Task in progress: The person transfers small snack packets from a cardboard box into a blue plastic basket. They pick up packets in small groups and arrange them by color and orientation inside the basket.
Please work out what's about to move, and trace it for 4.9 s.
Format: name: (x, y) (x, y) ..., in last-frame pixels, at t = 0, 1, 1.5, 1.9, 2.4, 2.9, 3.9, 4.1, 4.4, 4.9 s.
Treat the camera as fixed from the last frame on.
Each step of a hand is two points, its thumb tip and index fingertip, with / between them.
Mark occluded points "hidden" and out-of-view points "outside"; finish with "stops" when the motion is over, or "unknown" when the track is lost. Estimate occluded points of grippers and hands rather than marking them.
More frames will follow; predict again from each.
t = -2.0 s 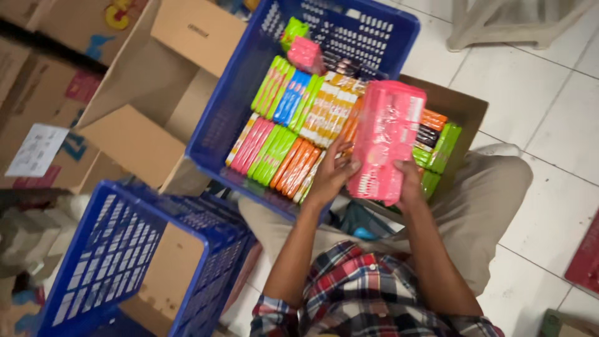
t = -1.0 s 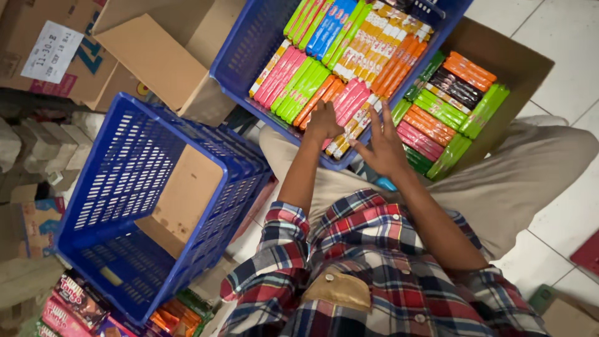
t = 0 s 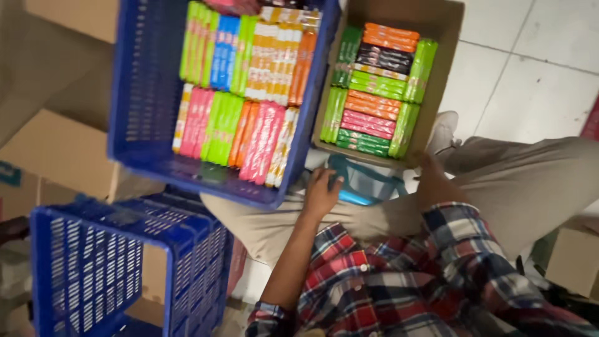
bunch of lime green wafer packets: (403, 130) (403, 130) (403, 130) (401, 120) (403, 119) (407, 112) (425, 99) (406, 92) (391, 112) (238, 83)
left hand: (346, 181)/(339, 172) (355, 188)/(347, 185) (358, 188)/(347, 181) (356, 191)/(347, 182) (358, 189)/(349, 181) (363, 182)/(355, 177) (357, 187)/(347, 177) (357, 186)/(346, 171) (395, 199)/(365, 172) (243, 133)/(199, 105)
right hand: (410, 146)/(421, 153) (444, 102)/(449, 103) (401, 105)/(415, 98) (421, 80)/(421, 80) (418, 75)/(419, 82) (426, 84)/(431, 73) (423, 100)/(464, 88) (424, 100)/(463, 81) (431, 112)/(460, 88) (305, 136)/(323, 93)

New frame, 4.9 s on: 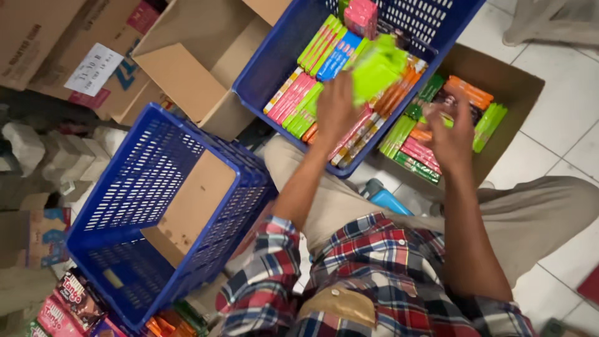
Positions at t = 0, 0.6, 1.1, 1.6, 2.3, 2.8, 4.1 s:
bunch of lime green wafer packets: (372, 75) (332, 115) (326, 119) stops
bunch of dark green wafer packets: (416, 168) (416, 168) (416, 168) (416, 168) (417, 171) (420, 169) (476, 152)
left hand: (359, 109)/(352, 72) (345, 129)/(326, 103) (397, 158)/(404, 134) (399, 158)/(411, 140) (408, 160)/(409, 143) (409, 159)/(410, 141) (430, 173)/(441, 124)
right hand: (427, 114)/(448, 94) (428, 187)/(430, 185) (429, 189)/(429, 198) (442, 176)/(443, 183) (442, 164)/(447, 175) (427, 170)/(439, 167) (509, 157)/(514, 148)

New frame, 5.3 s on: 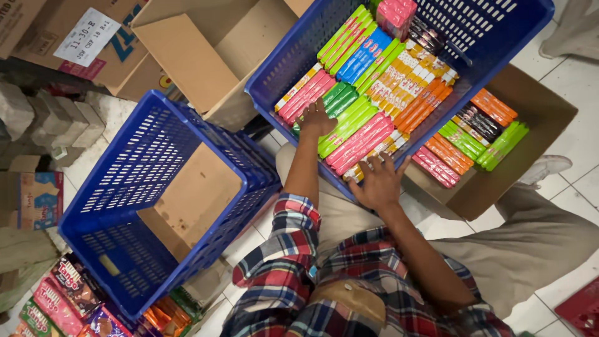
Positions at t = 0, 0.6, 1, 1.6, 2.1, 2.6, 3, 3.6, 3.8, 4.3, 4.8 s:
bunch of pink wafer packets: (435, 167) (435, 167) (435, 167) (434, 164) (439, 168) (466, 163) (482, 165) (325, 71) (319, 85) (318, 91) (311, 92)
left hand: (342, 121)/(321, 98) (422, 164)/(440, 137) (433, 163)/(443, 141) (437, 161)/(439, 141) (440, 163)/(450, 142) (441, 182)/(447, 149) (456, 190)/(460, 145) (333, 93)/(316, 68) (330, 98)/(309, 83) (335, 104)/(313, 89) (427, 158)/(435, 125)
right hand: (352, 183)/(361, 168) (434, 179)/(441, 180) (434, 170)/(448, 161) (436, 174)/(446, 150) (451, 175)/(453, 163) (496, 182)/(496, 158) (476, 180)/(464, 157) (350, 166)/(362, 158) (351, 166)/(364, 160) (351, 165)/(361, 160) (413, 176)/(424, 163)

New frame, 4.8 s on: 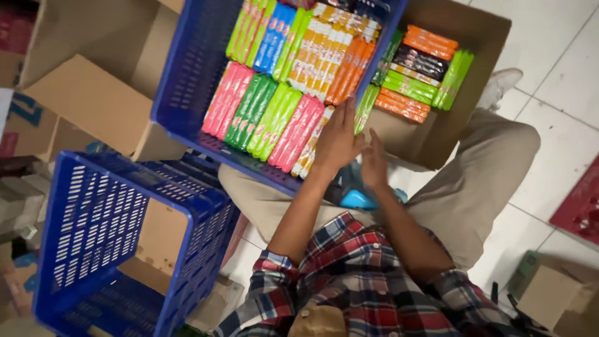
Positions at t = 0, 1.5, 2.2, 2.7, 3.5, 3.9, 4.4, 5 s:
bunch of orange wafer packets: (402, 106) (400, 101) (407, 105) (277, 104) (213, 66) (214, 63) (212, 65) (209, 72)
left hand: (362, 132)/(355, 96) (364, 130)/(363, 100) (378, 138)/(363, 109) (301, 125)/(268, 97) (230, 79)/(200, 45) (237, 71)/(200, 35) (231, 66)/(204, 36) (223, 89)/(203, 58)
right hand: (359, 150)/(367, 133) (397, 113)/(416, 107) (395, 134)/(433, 115) (290, 171)/(298, 127) (301, 159)/(308, 149) (300, 157)/(307, 148) (297, 154)/(306, 151) (304, 156)/(307, 150)

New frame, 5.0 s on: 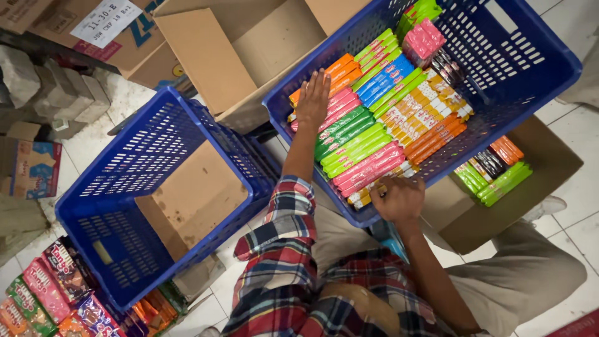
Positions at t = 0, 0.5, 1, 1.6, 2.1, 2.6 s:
bunch of orange wafer packets: (327, 81) (328, 83) (323, 85) (327, 88) (319, 95) (311, 92)
left hand: (331, 100)/(333, 70) (336, 106)/(331, 77) (333, 114)/(327, 84) (300, 134)/(268, 112) (299, 130)/(270, 109) (300, 128)/(269, 107)
right hand: (377, 189)/(382, 185) (374, 190)/(382, 184) (375, 189)/(380, 183) (329, 73)/(352, 53) (322, 87)/(343, 68) (312, 87)/(334, 60)

